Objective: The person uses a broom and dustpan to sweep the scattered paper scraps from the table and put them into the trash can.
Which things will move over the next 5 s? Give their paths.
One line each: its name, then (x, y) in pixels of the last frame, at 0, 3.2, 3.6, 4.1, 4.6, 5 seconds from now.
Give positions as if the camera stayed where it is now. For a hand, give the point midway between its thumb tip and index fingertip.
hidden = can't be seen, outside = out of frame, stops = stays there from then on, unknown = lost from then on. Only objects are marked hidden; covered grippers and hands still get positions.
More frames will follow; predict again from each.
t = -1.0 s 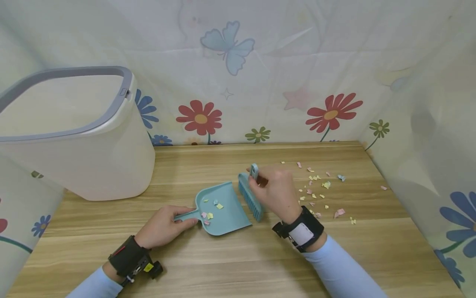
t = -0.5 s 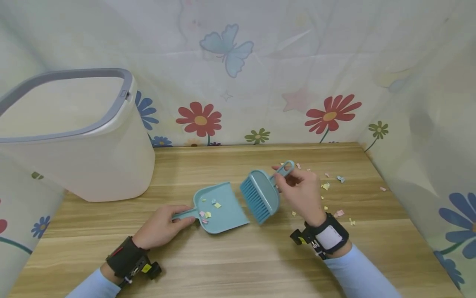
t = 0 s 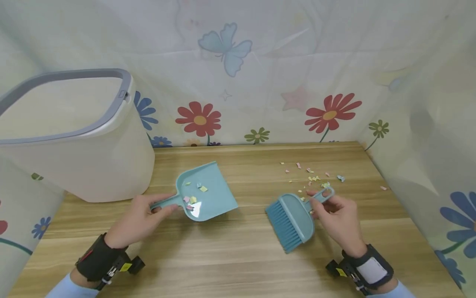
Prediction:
light blue dustpan: (205, 192) (80, 94) (174, 158) (211, 198) (219, 211) (220, 214)
small light blue hand broom: (295, 219) (308, 229) (309, 229) (308, 229) (341, 209) (330, 219)
left hand: (184, 199) (67, 139) (151, 180) (191, 206) (201, 213) (203, 216)
right hand: (311, 194) (329, 206) (329, 207) (328, 207) (355, 199) (333, 198)

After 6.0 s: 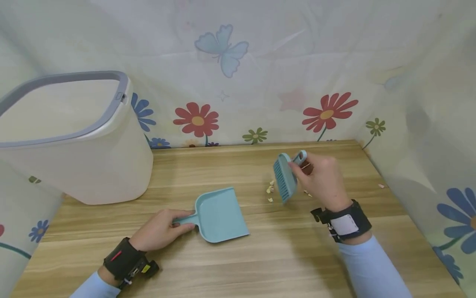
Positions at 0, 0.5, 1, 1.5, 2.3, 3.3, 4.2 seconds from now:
small light blue hand broom: (286, 175) (285, 164) (270, 179) (272, 177) (264, 187) (257, 195) (246, 199)
bunch of pastel paper scraps: (271, 190) (271, 190) (270, 191) (265, 199) (260, 200) (230, 214) (228, 215)
right hand: (294, 164) (290, 164) (276, 178) (280, 169) (264, 182) (265, 175) (259, 176)

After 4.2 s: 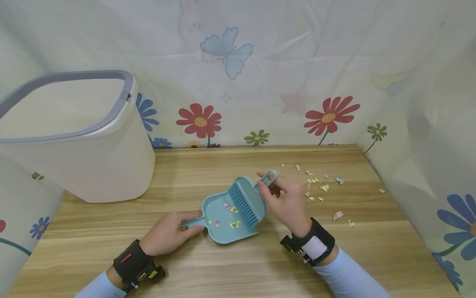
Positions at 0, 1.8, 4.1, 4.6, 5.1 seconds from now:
light blue dustpan: (227, 218) (177, 144) hidden hidden (126, 109)
small light blue hand broom: (248, 200) (301, 220) (307, 222) (306, 220) (318, 186)
bunch of pastel paper scraps: (229, 216) (188, 159) hidden hidden hidden
left hand: (210, 219) (151, 162) unknown
right hand: (261, 178) (320, 197) (327, 199) (325, 197) (338, 173)

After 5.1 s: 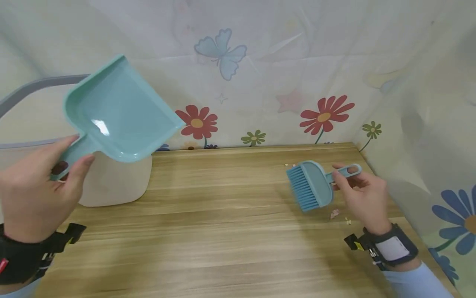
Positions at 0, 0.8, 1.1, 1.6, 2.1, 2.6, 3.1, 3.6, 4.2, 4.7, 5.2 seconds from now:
light blue dustpan: (120, 112) (203, 177) (214, 193) (216, 200) (217, 202) (222, 203) (223, 204) (225, 205) (225, 203) (223, 204) (222, 206)
small light blue hand broom: (314, 185) (307, 155) (298, 160) (291, 175) (278, 192) (312, 177) (296, 184) (269, 187) (252, 182) (257, 186) (245, 193)
bunch of pastel paper scraps: (304, 179) (304, 179) (304, 179) (304, 179) (304, 179) (304, 179) (285, 193) (263, 196) (214, 212) stops
left hand: (96, 147) (182, 193) (195, 204) (200, 207) (200, 207) (204, 207) stops
right hand: (334, 171) (314, 153) (307, 162) (294, 185) (288, 200) (319, 164) (299, 169) (270, 176) (257, 162) (260, 171) (255, 168)

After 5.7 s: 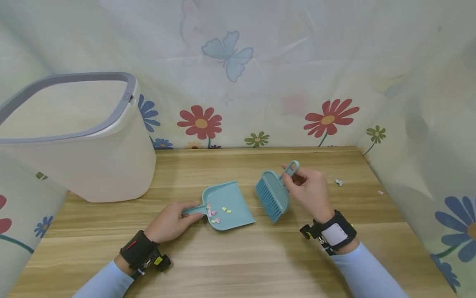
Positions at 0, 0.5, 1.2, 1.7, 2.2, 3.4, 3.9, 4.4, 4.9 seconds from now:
light blue dustpan: (226, 207) (212, 182) (121, 94) (85, 87) (50, 80) (65, 81) (166, 143) (216, 187) (232, 209)
small light blue hand broom: (274, 194) (289, 209) (294, 221) (296, 222) (296, 222) (296, 223) (296, 222) (312, 205) (330, 176)
bunch of pastel paper scraps: (216, 214) (201, 192) (110, 113) (90, 113) (71, 114) hidden hidden hidden hidden
left hand: (209, 207) (191, 188) (85, 115) unknown
right hand: (285, 171) (303, 184) (315, 200) (316, 201) (317, 201) (317, 202) (317, 200) (335, 191) (346, 178)

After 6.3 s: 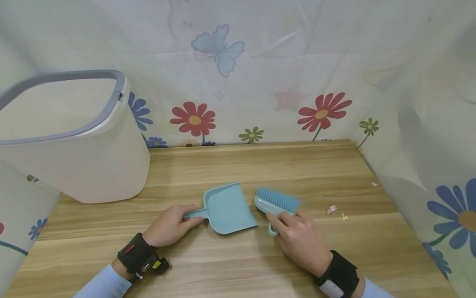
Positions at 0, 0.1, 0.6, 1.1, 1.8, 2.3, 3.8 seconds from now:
light blue dustpan: (228, 209) (228, 209) (228, 209) (226, 210) (224, 208) (222, 206) (218, 207)
small light blue hand broom: (275, 204) (271, 202) (292, 180) (286, 202) (256, 177) (243, 190) (238, 192)
bunch of pastel paper scraps: (319, 181) (319, 181) (319, 181) (273, 207) (246, 201) (245, 204) (210, 206)
left hand: (210, 212) (210, 212) (210, 212) (209, 212) (207, 212) (204, 211) (199, 211)
right hand: (277, 216) (275, 211) (301, 171) (287, 182) (263, 167) (249, 192) (237, 180)

